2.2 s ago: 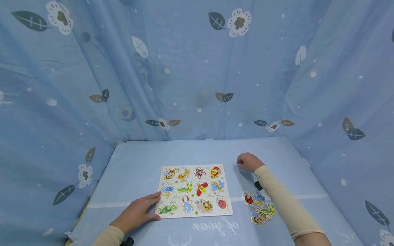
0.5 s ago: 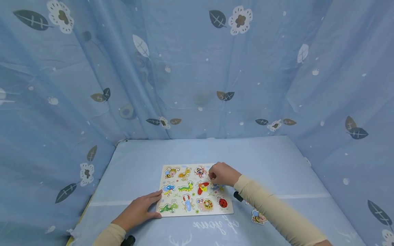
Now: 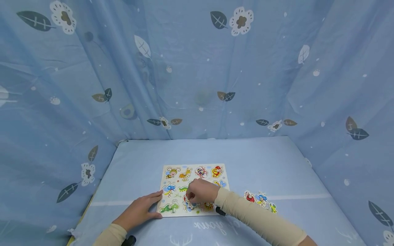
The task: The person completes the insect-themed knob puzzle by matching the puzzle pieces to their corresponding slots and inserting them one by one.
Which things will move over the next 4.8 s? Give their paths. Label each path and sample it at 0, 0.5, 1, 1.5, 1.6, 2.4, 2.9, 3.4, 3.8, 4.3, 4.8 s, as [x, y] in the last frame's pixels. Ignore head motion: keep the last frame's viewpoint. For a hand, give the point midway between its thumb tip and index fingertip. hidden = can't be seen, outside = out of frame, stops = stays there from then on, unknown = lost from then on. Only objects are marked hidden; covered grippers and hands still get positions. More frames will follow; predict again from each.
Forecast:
red ladybug puzzle piece: [250, 197] [250, 197] [250, 197] [250, 197] [250, 197] [250, 197] [250, 199] [245, 197] [225, 202] stops
right hand: [188, 201] [184, 206] [184, 206] [184, 206] [186, 204] [233, 194] [247, 197] [242, 196] [226, 199] [220, 202] [221, 200]

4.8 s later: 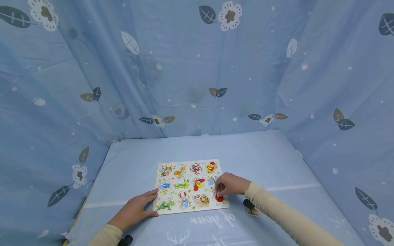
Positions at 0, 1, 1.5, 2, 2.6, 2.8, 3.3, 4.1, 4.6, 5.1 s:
blue mosquito puzzle piece: hidden [255, 195] [254, 193] [239, 187] [189, 182] [176, 185] [163, 188] stops
right hand: [216, 195] [252, 192] [253, 194] [238, 186] [187, 182] [174, 184] [161, 188] [160, 189] [160, 189] [185, 180]

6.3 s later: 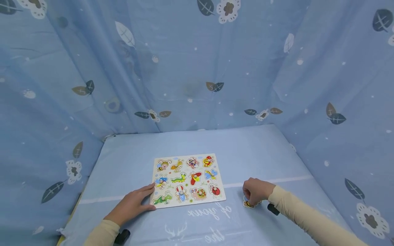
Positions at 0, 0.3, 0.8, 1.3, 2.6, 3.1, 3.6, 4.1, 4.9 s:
bee puzzle piece: [249, 202] [249, 202] [225, 178] [179, 165] [162, 167] stops
right hand: [248, 202] [247, 202] [223, 179] [177, 167] [157, 168] [167, 167] [213, 167] [250, 189] [254, 194]

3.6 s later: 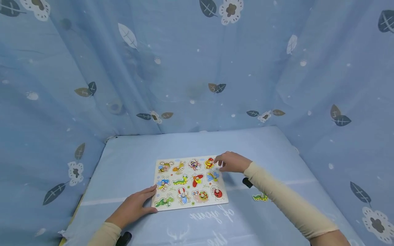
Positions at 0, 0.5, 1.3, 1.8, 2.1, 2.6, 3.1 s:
green caterpillar puzzle piece: [260, 197] [260, 197] [255, 196] [216, 180] [187, 178] [179, 182] [179, 181]
right hand: [215, 169] [252, 191] [257, 197] [218, 181] [189, 179] [177, 182] [177, 182]

